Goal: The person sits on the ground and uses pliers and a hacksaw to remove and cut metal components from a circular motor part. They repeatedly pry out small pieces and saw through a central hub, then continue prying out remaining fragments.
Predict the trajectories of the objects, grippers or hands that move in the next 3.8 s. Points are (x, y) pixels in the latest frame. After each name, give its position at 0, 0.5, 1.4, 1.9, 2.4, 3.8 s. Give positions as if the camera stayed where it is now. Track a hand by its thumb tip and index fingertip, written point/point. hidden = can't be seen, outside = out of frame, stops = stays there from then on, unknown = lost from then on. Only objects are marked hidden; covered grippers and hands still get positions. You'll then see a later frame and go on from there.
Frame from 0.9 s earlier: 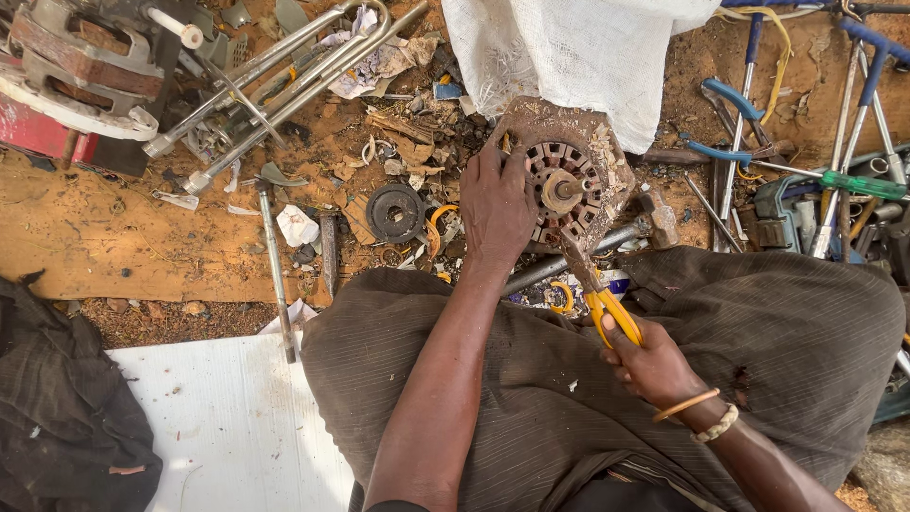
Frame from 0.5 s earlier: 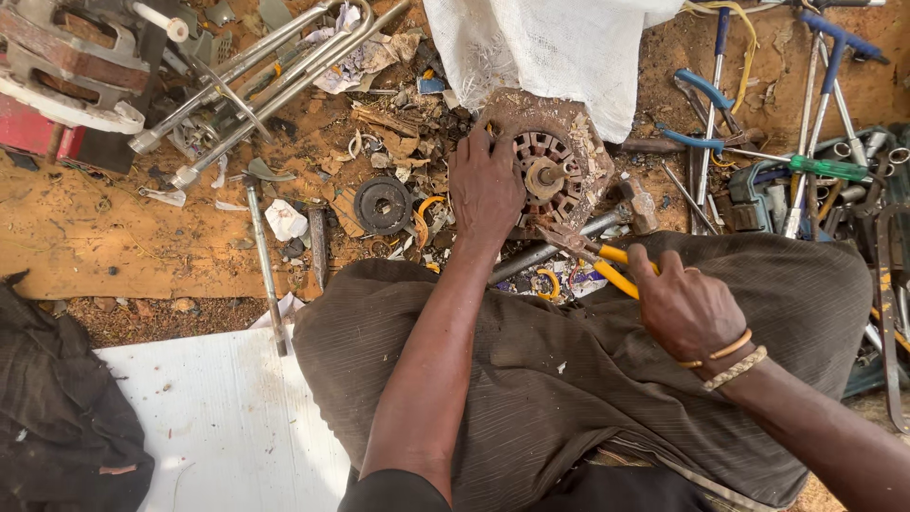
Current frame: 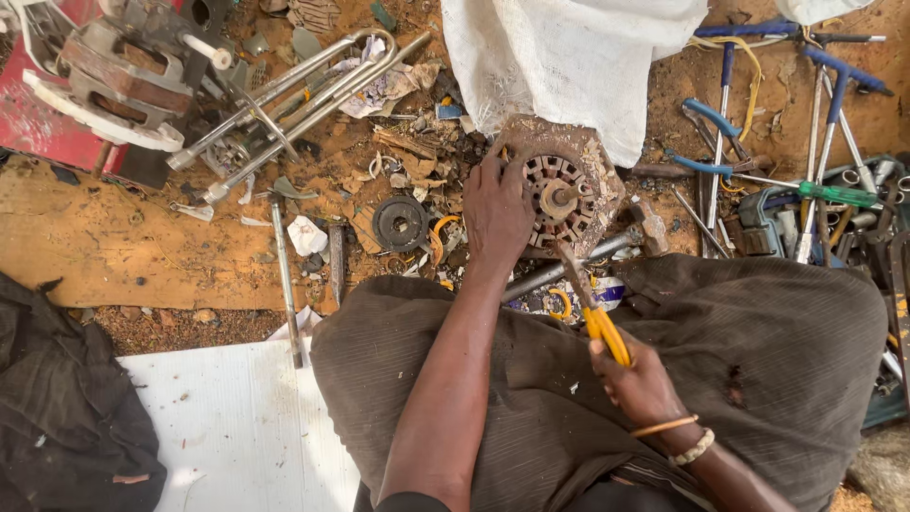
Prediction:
yellow-handled pliers: (594, 314) (616, 311) (606, 293) (631, 289) (605, 391) (666, 379)
left hand: (522, 188)/(524, 151) (524, 182)/(517, 161) (520, 191)/(509, 161) (513, 179)/(509, 159) (563, 289)/(541, 307) (783, 432)/(756, 358)
right hand: (595, 344)/(591, 340) (623, 337)/(627, 296) (621, 325)/(622, 278) (623, 320)/(595, 306) (603, 407)/(586, 420) (743, 365)/(686, 357)

